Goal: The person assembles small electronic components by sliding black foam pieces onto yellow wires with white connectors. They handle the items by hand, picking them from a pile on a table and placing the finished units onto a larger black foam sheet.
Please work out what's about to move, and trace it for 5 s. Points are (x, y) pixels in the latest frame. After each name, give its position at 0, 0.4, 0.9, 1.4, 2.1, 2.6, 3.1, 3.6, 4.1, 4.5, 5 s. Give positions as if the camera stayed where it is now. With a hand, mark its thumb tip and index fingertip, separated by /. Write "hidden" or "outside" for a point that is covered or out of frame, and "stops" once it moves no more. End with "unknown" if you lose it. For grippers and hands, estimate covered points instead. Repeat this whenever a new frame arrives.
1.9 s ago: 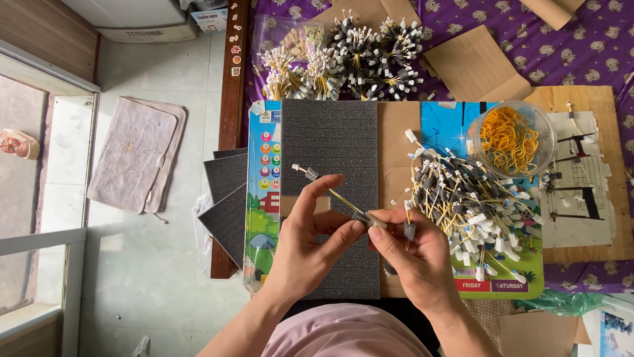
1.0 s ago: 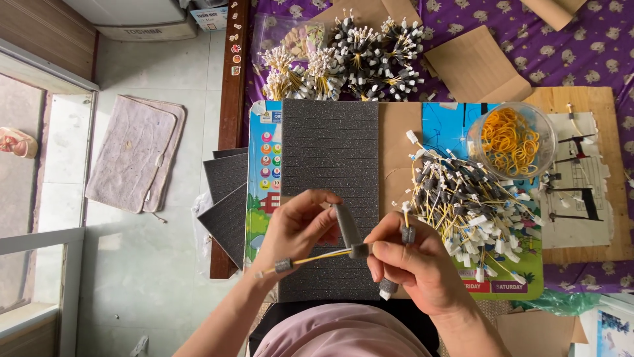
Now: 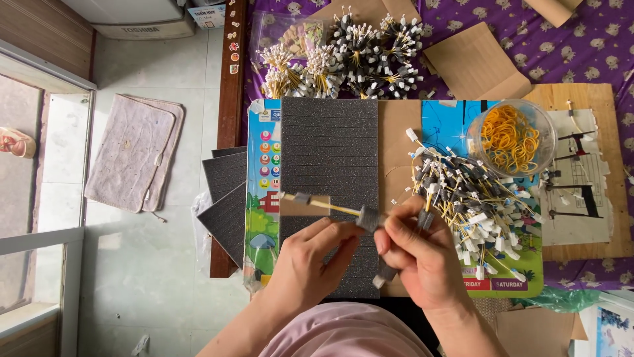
bunch of foam-wrapped yellow wires: (408, 242) (412, 243) (413, 246) (389, 240) (370, 235) (344, 241) (496, 241) (492, 215) (442, 187) (383, 231) (394, 220)
yellow wire with white connectors: (343, 209) (327, 220) (316, 238) (368, 250) hidden hidden hidden hidden hidden hidden hidden
black foam strip: (368, 219) (358, 224) (354, 235) hidden hidden hidden hidden hidden hidden hidden hidden
black foam strip: hidden hidden hidden hidden hidden (287, 212) (247, 201) (289, 205) (288, 206) (301, 214) (332, 238)
handful of yellow wires: hidden hidden hidden hidden hidden hidden hidden (486, 211) (374, 196) (371, 188) (371, 188)
left hand: (354, 241)/(362, 232) (346, 249)/(355, 201) (356, 254)/(358, 219) (373, 272)/(358, 291) (322, 226)/(318, 208) (281, 193)/(293, 205) (244, 195)/(238, 163) (290, 204)/(292, 170) (286, 203)/(288, 178) (301, 210)/(304, 206) (337, 236)/(338, 234)
right hand: (391, 225)/(391, 222) (377, 245)/(377, 238) (375, 234)/(368, 234) (374, 220)/(345, 210) (360, 233)/(352, 224) (347, 243)/(346, 218) (479, 232)/(477, 226) (480, 222)/(485, 204) (423, 194)/(430, 187) (363, 227)/(378, 233) (372, 222)/(375, 225)

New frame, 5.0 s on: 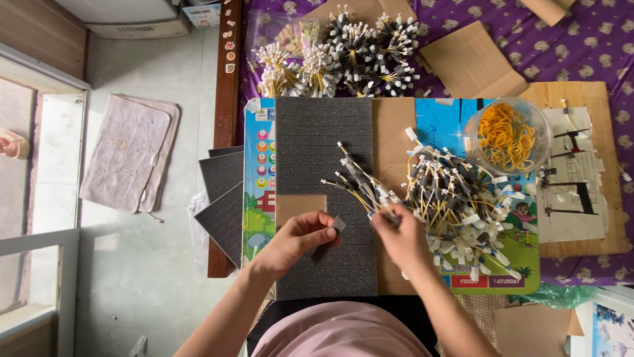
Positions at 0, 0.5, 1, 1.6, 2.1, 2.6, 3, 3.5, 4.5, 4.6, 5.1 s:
bunch of foam-wrapped yellow wires: (392, 218) (409, 253) (417, 255) (419, 255) (420, 251) (414, 270) (418, 270) (421, 255) (416, 261) (415, 261) (396, 247)
black foam strip: (330, 236) (354, 243) (368, 233) (375, 221) (371, 223) (362, 233) (365, 234) (385, 226) (365, 237) (373, 245) hidden
yellow wire with white connectors: (355, 196) (352, 195) (364, 199) (362, 203) (356, 204) (331, 258) (341, 259) (350, 207) (327, 244) (329, 236) (379, 252)
left hand: (335, 234)/(336, 232) (360, 238)/(362, 238) (374, 227)/(371, 232) (374, 232)/(370, 234) (373, 231)/(366, 232) (349, 221)/(362, 207) (361, 219)/(370, 180) (374, 255)/(385, 249) (373, 249)/(378, 231) (372, 248)/(372, 251) (371, 267)/(355, 279)
right hand: (370, 220)/(373, 223) (394, 218)/(384, 208) (397, 231)/(404, 219) (392, 236)/(399, 230) (383, 238)/(391, 233) (392, 252)/(389, 252) (383, 257)/(386, 259) (404, 225)/(406, 227) (388, 235)/(387, 241) (392, 228)/(380, 230) (378, 228)/(371, 247)

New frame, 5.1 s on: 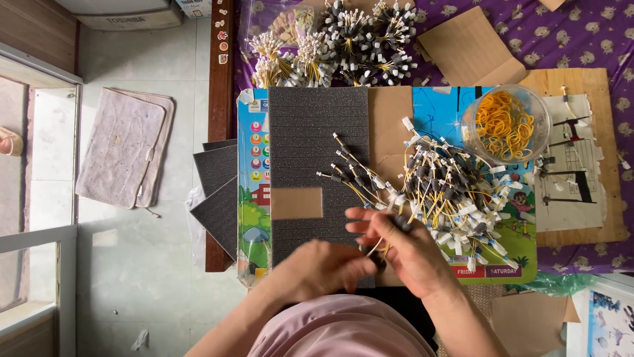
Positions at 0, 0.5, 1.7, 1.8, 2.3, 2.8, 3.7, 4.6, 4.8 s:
bunch of foam-wrapped yellow wires: (394, 240) (339, 251) (398, 237) (395, 237) (400, 229) (394, 243) stops
black foam strip: hidden hidden (344, 249) (351, 241) (342, 231) (360, 204) (356, 204) (357, 204) (356, 211)
yellow wire with white connectors: hidden hidden (346, 205) (348, 196) (349, 171) (342, 183) (340, 179) (338, 181) (335, 189)
left hand: (369, 261)/(353, 272) (320, 232)/(317, 223) (362, 238)/(366, 201) (363, 235)/(362, 193) (351, 219)/(351, 199) (360, 211)/(353, 201) (352, 210)/(344, 210) (355, 210)/(346, 207) (357, 211)/(349, 192)
right hand: (376, 221)/(369, 240) (346, 256)/(337, 238) (372, 208)/(371, 215) (367, 204)/(369, 215) (385, 188)/(379, 190) (373, 210)/(372, 192) (370, 212)/(370, 194) (366, 217)/(368, 198) (363, 222)/(363, 203)

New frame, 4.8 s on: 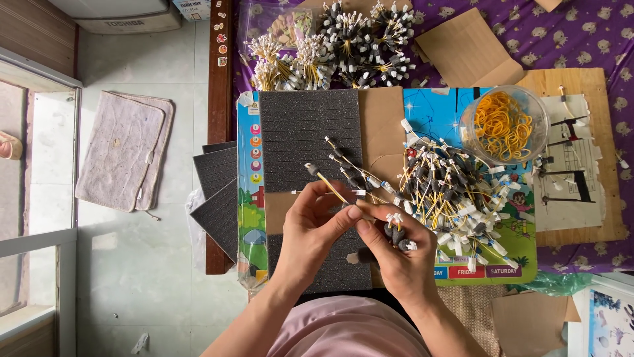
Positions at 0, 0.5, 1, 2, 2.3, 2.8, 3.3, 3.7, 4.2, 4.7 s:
bunch of foam-wrapped yellow wires: (392, 244) (392, 257) (403, 252) (404, 248) (404, 248) (400, 256) (393, 248) (397, 257) (397, 223) (363, 252)
black foam strip: (355, 212) (346, 225) (355, 225) (358, 218) (358, 227) (354, 230) hidden hidden hidden hidden
yellow wire with white connectors: (334, 190) (314, 236) (335, 246) (326, 216) (322, 224) (315, 236) (363, 238) hidden hidden hidden
yellow wire with white connectors: (331, 194) (331, 194) (331, 194) (331, 194) (331, 194) (331, 194) (331, 194) (331, 194) (352, 213) (337, 194)
left hand: (356, 212)/(348, 193) (340, 215)/(354, 203) (342, 216)/(355, 179) (364, 246)/(381, 220) (363, 248)/(376, 210) (365, 244)/(370, 217) (377, 259)/(348, 276) (360, 229)/(353, 246) (346, 212)/(346, 215) (310, 233)/(310, 220)
right hand: (362, 223)/(361, 204) (372, 239)/(367, 238) (375, 236)/(377, 235) (378, 238)/(378, 235) (374, 237)/(372, 234) (373, 231)/(370, 227) (384, 211)/(357, 200) (392, 211)/(397, 234) (377, 210)/(372, 202) (351, 221)/(351, 223)

